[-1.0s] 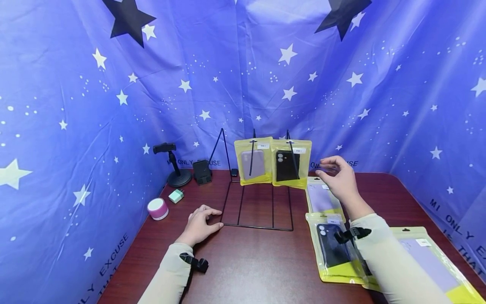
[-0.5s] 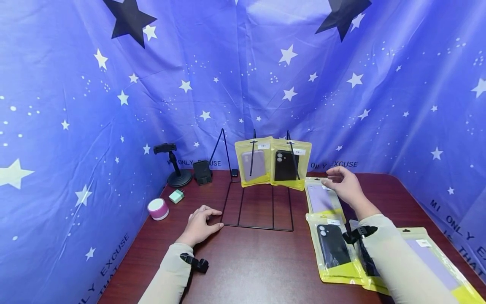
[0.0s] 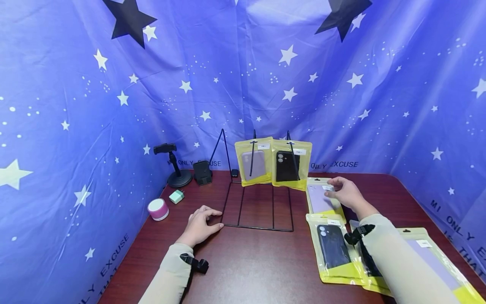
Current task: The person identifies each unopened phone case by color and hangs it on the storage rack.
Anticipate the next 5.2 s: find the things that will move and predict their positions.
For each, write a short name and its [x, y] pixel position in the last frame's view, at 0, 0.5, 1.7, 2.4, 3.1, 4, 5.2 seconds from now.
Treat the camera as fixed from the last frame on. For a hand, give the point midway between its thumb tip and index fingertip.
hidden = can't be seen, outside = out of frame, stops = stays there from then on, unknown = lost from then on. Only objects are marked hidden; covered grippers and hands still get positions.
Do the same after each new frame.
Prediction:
purple phone case in yellow pouch: [325, 200] [325, 200] [326, 193] [328, 189] [334, 174] [359, 161] [336, 173]
right hand: [331, 189] [332, 196] [335, 188] [338, 183] [344, 171] [369, 163] [352, 173]

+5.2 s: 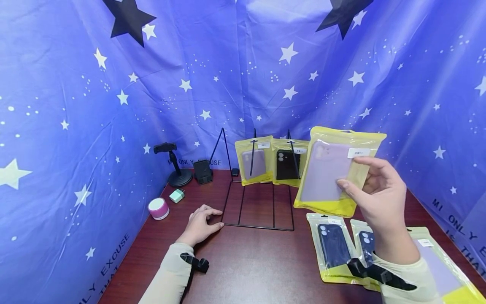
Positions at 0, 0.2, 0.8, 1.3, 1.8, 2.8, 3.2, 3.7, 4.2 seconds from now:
purple phone case in yellow pouch: [336, 173] [327, 176] [296, 190] [278, 201] [266, 207] [255, 208] [254, 204] [253, 192] [255, 178]
right hand: [353, 173] [343, 176] [312, 188] [292, 198] [278, 204] [265, 204] [265, 200] [264, 188] [265, 175]

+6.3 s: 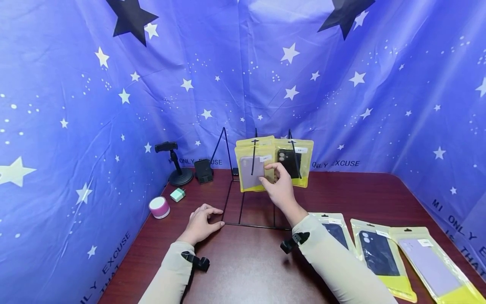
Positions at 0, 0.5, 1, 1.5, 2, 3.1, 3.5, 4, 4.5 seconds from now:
right hand: [266, 174] [268, 178] [280, 182] [294, 194] [317, 200] [422, 229] [433, 239] [439, 242] [439, 247]

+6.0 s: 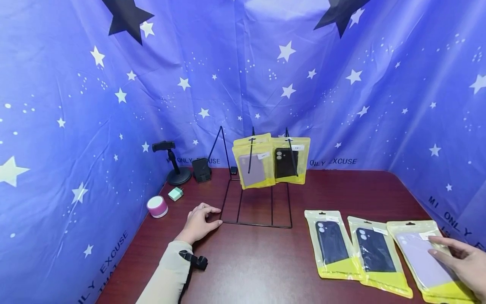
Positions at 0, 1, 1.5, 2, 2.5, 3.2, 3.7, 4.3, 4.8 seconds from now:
purple phone case in yellow pouch: [428, 263] [439, 250] [432, 232] [400, 213] [382, 203] [350, 191] [319, 192] [294, 197] [275, 205]
right hand: [436, 238] [448, 234] [444, 220] [415, 201] [399, 193] [366, 183] [333, 182] [307, 188] [285, 196]

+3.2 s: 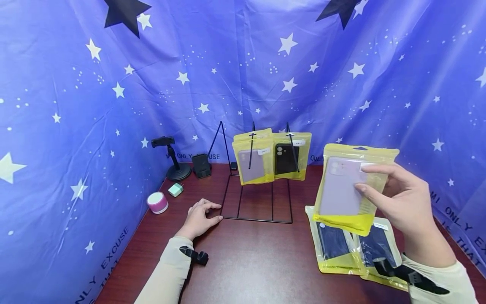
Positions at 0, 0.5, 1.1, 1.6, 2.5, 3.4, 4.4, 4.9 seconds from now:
purple phone case in yellow pouch: [353, 188] [321, 190] [295, 194] [276, 203] [253, 203] [252, 190] [253, 174] [252, 170]
right hand: [368, 180] [335, 179] [308, 184] [286, 193] [261, 193] [260, 180] [260, 164] [261, 163]

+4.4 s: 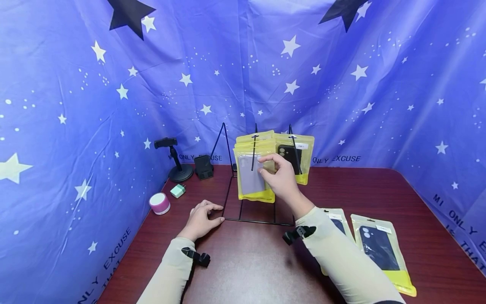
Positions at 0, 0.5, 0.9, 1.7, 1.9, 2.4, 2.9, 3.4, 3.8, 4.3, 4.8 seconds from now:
right hand: [262, 165] [263, 165] [265, 165] [269, 171] [272, 175] [286, 189] [315, 201] [346, 206] [369, 212] [391, 218] [390, 226]

